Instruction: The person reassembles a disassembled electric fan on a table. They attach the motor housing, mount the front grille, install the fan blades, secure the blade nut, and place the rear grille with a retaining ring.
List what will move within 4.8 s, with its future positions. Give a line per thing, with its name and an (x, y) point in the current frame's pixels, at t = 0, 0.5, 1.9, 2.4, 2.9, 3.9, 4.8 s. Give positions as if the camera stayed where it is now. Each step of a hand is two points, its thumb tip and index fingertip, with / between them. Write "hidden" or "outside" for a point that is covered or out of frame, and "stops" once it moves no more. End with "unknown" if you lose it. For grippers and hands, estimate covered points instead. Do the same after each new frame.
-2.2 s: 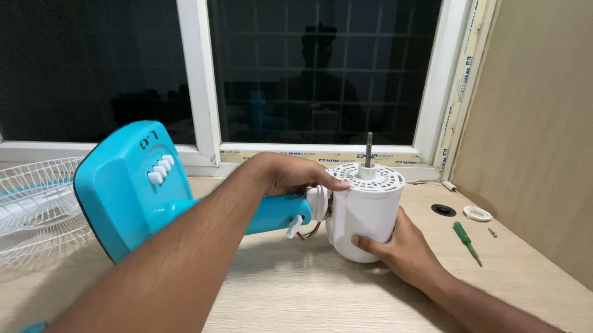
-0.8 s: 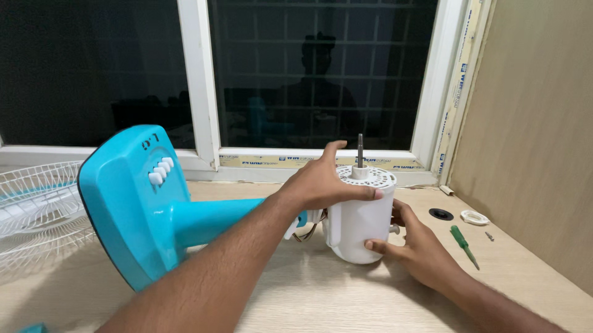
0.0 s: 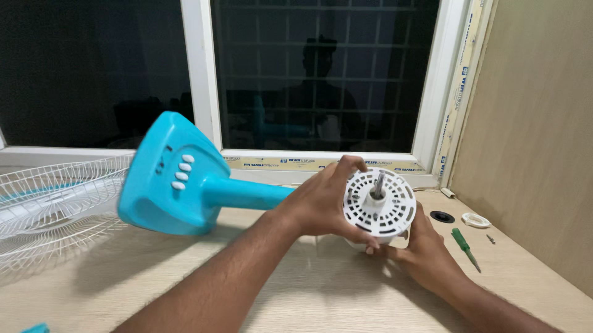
turquoise fan body with white motor: (255, 195) (252, 192) (227, 200) (227, 200) (227, 200) (227, 200) (239, 201)
white wire fan grille with perforated hub: (44, 194) (44, 194) (44, 194) (44, 194) (54, 160) (359, 93) (390, 108)
left hand: (373, 249)/(365, 161) (372, 255)/(351, 170) (315, 227)/(326, 169) (110, 164)/(79, 139) (70, 181)/(61, 173) (314, 150)/(333, 157) (356, 263)/(364, 247)
right hand: (367, 248)/(399, 196) (376, 243)/(393, 205) (390, 214)/(381, 214) (390, 211)/(381, 225) (392, 209)/(379, 228) (559, 169)/(440, 164) (481, 185)/(446, 164)

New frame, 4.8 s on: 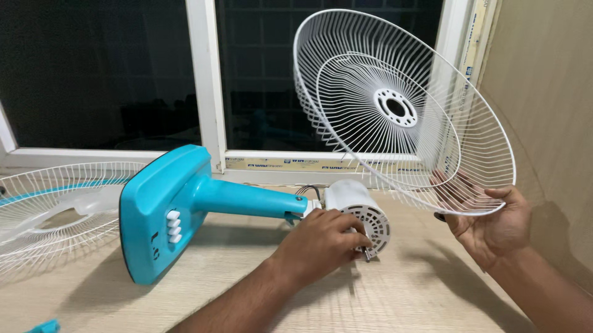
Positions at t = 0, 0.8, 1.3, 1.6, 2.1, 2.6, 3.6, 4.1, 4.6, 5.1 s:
turquoise fan body with white motor: (246, 201) (248, 188) (251, 191) (253, 194) (249, 191) (250, 188) (252, 189) (251, 190) (259, 188) (244, 183)
white wire fan grille with perforated hub: (396, 108) (349, 153) (372, 177) (368, 184) (366, 182) (359, 182) (349, 184) (348, 185) (349, 183) (356, 183)
left hand: (362, 263)/(369, 247) (358, 179)/(353, 170) (367, 170)/(360, 160) (364, 165)/(356, 156) (288, 140)/(287, 146) (259, 92)/(251, 93) (238, 164)/(235, 138) (235, 175)/(233, 153) (274, 156)/(261, 129) (361, 173)/(360, 170)
right hand: (487, 186)/(451, 164) (504, 208)/(454, 190) (510, 193)/(543, 195) (405, 178)/(405, 154) (366, 169)/(363, 162) (355, 163)/(349, 156) (350, 164)/(346, 156) (349, 165)/(344, 158) (349, 161)/(342, 152) (359, 159)/(355, 151)

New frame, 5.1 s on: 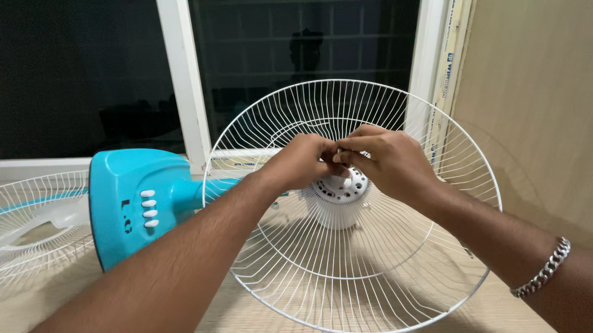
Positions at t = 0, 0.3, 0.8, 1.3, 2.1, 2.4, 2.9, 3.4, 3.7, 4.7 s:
white plastic retaining ring: (469, 212) (469, 212) (469, 212) (464, 200) (496, 91) (378, 117) (338, 160) (334, 163) (337, 171) (335, 173)
left hand: (346, 171)/(345, 167) (342, 168)/(344, 169) (350, 173)/(341, 173) (347, 172)/(345, 171) (337, 173)/(339, 171) (338, 170)/(342, 163) (336, 166)/(339, 147) (337, 169)/(329, 161) (335, 180)/(331, 164) (341, 191)/(336, 161)
right hand: (343, 157)/(339, 149) (346, 160)/(339, 150) (480, 77)/(469, 81) (457, 208)/(459, 215) (503, 93)/(484, 90) (389, 111)/(377, 113) (341, 154)/(347, 151) (344, 158)/(341, 150) stops

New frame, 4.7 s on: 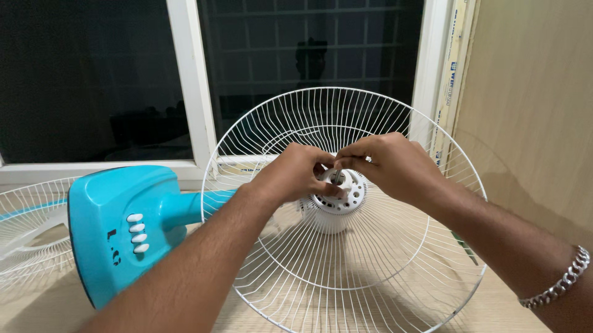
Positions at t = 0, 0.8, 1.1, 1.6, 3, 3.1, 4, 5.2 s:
left hand: (343, 198)/(338, 169) (348, 180)/(341, 170) (358, 200)/(343, 144) (367, 213)/(343, 128) outside/(432, 313) outside/(439, 311) (373, 238)/(371, 212) (350, 201)/(340, 170)

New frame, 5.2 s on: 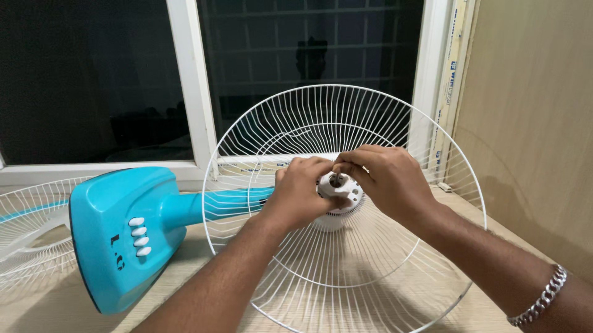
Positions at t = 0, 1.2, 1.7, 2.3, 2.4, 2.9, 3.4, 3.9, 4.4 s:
white plastic retaining ring: (336, 185) (340, 188) (340, 188) (340, 188) (340, 188) (343, 171) (343, 175) (340, 185) (337, 186)
left hand: (351, 202)/(340, 172) (339, 181)/(339, 186) (338, 176)/(331, 176) (332, 177)/(325, 173) (334, 176)/(326, 172) stops
right hand: (343, 170)/(342, 163) (411, 139)/(424, 123) (361, 185)/(363, 151) (339, 178)/(327, 160) (339, 176)/(332, 161) (352, 186)/(355, 156) (335, 204)/(346, 150) (337, 205)/(341, 155) (349, 189)/(366, 162)

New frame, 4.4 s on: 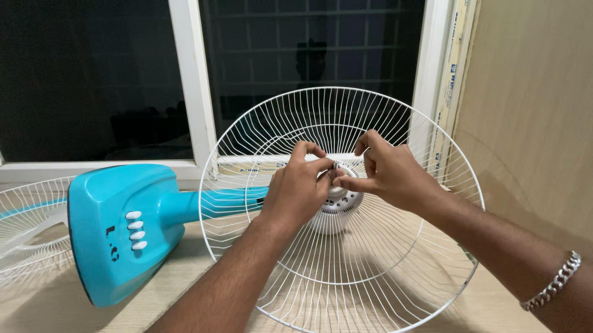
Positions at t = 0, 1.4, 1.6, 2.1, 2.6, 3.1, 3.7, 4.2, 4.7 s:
white wire fan grille with perforated hub: (335, 191) (333, 192) (335, 191) (334, 191) (336, 192) (341, 194) (348, 196) stops
white plastic retaining ring: (337, 186) (337, 187) (337, 187) (337, 187) (342, 183) (348, 184) (357, 182) (354, 183) (361, 184)
left hand: (333, 174)/(330, 171) (338, 175)/(331, 175) (337, 176)/(332, 175) (334, 174)/(329, 170) (331, 176)/(331, 168) (335, 177)/(334, 171) (341, 177)/(341, 169) (344, 176)/(342, 172) (347, 176)/(346, 173)
right hand: (349, 189)/(366, 162) (440, 155)/(437, 132) (435, 143)/(428, 119) (362, 189)/(346, 160) (334, 199)/(329, 170) (352, 199)/(338, 173) (342, 206)/(334, 168) (345, 201)/(347, 176) (349, 202)/(342, 171)

